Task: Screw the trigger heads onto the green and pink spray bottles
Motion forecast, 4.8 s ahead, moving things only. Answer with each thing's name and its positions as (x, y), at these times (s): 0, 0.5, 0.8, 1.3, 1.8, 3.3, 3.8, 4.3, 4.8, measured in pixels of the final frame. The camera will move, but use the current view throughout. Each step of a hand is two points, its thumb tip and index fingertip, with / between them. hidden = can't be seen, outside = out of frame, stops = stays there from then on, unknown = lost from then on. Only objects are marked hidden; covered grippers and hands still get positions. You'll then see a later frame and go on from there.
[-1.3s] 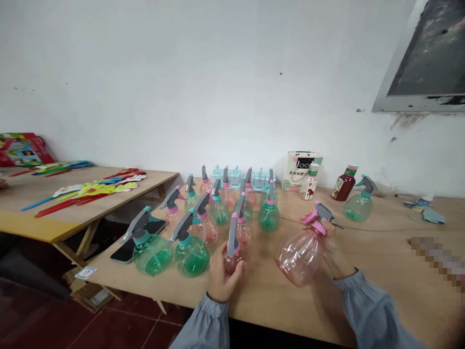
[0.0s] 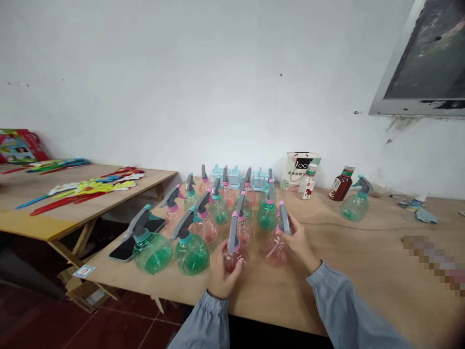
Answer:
pink spray bottle: (278, 244) (277, 251) (277, 251) (277, 251) (277, 251) (277, 251) (277, 251) (277, 251) (287, 254)
green spray bottle with teal collar: (355, 204) (355, 204) (357, 204) (336, 234) (331, 256) (364, 245) (363, 211) (356, 202) (356, 202)
right hand: (275, 230)/(280, 208) (360, 201)/(372, 201) (354, 188)/(370, 188) (334, 213)/(333, 207) (338, 223)/(328, 223) (361, 229)/(364, 224) (353, 213)/(373, 213) (326, 210)/(337, 201) (285, 228)/(277, 221)

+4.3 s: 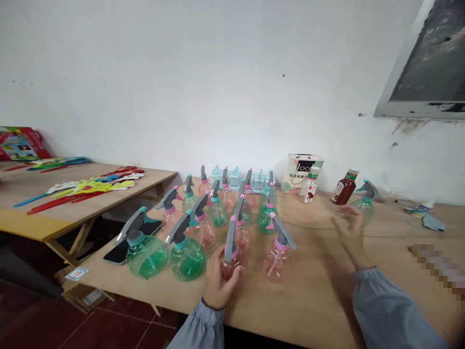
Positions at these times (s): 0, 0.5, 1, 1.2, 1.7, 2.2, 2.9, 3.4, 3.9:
pink spray bottle: (277, 257) (288, 261) (300, 259) (302, 260) (303, 265) (302, 265) (376, 263) (381, 249) (387, 231)
right hand: (329, 215)/(340, 205) (285, 234)/(277, 226) (310, 216)/(305, 220) (312, 218)/(307, 221) (311, 218)/(307, 224) (310, 218)/(303, 224) (372, 237)/(379, 234) unknown

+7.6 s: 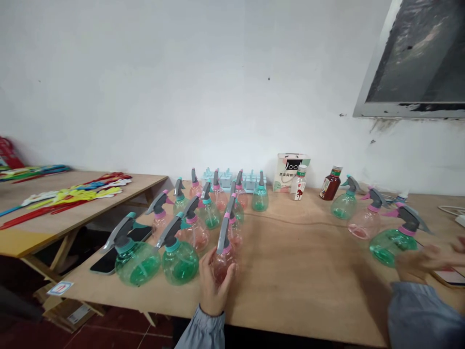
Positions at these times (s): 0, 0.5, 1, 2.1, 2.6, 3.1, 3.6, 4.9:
green spray bottle with teal collar: (259, 198) (256, 198) (310, 247) (298, 254) (328, 257) (369, 266) (433, 279) (433, 279)
pink spray bottle: (222, 262) (224, 262) (224, 261) (225, 261) (226, 261) (226, 262) (255, 270) (287, 255)
left hand: (230, 263)/(216, 249) (230, 263)/(216, 248) (230, 263)/(217, 248) (230, 264)/(217, 248) (231, 265)/(218, 248) (231, 264)/(218, 248) (261, 277)/(247, 257) (286, 277)/(274, 246)

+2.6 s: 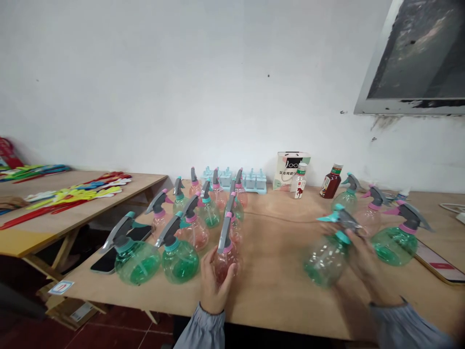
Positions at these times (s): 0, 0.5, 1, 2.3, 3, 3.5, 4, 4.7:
green spray bottle with teal collar: (328, 255) (367, 263) (431, 277) stops
pink spray bottle: (225, 260) (225, 260) (254, 269) (287, 253) (290, 252) (297, 249) (292, 242) (322, 217)
left hand: (230, 263)/(217, 247) (230, 263)/(217, 247) (260, 276)/(246, 255) (285, 275)/(274, 245) (238, 236)/(217, 222) (240, 242)/(226, 227) stops

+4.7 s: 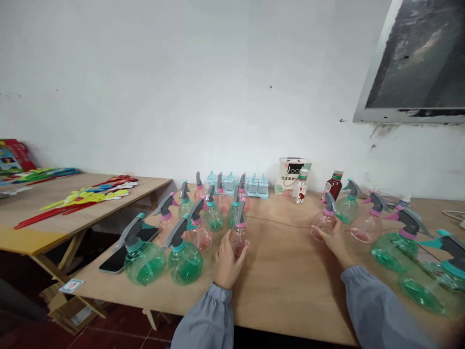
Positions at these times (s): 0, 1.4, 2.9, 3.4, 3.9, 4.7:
pink spray bottle: (324, 223) (324, 206) stops
pink spray bottle: (239, 238) (303, 250) (289, 238) (312, 230) (336, 221) (336, 221)
green spray bottle with teal collar: (235, 212) (237, 207) (249, 222) (249, 221) (258, 227) (292, 249)
left hand: (244, 246)/(230, 230) (245, 211)/(229, 200) (255, 222)/(244, 211) (256, 223)/(245, 212) (263, 229)/(257, 217) (251, 204)/(249, 193)
right hand: (312, 225)/(331, 215) (304, 218)/(290, 220) (302, 222)/(299, 221) unknown

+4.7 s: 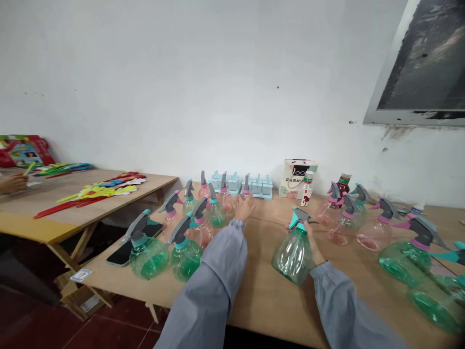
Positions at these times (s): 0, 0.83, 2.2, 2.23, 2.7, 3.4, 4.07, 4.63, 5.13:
green spray bottle with teal collar: (294, 253) (293, 263) (358, 251) stops
pink spray bottle: (246, 201) (251, 224) (254, 228) (257, 230) (280, 251) (296, 261) (291, 261) (289, 259) (384, 293)
green spray bottle with teal collar: (186, 257) (186, 257) (186, 257) (186, 257) (186, 257) (211, 260) (253, 230) stops
left hand: (253, 205)/(252, 194) (259, 235)/(258, 219) (261, 242)/(263, 224) (263, 245)/(266, 226) (286, 279)/(294, 259) (220, 261)/(201, 250) (257, 233)/(246, 218) stops

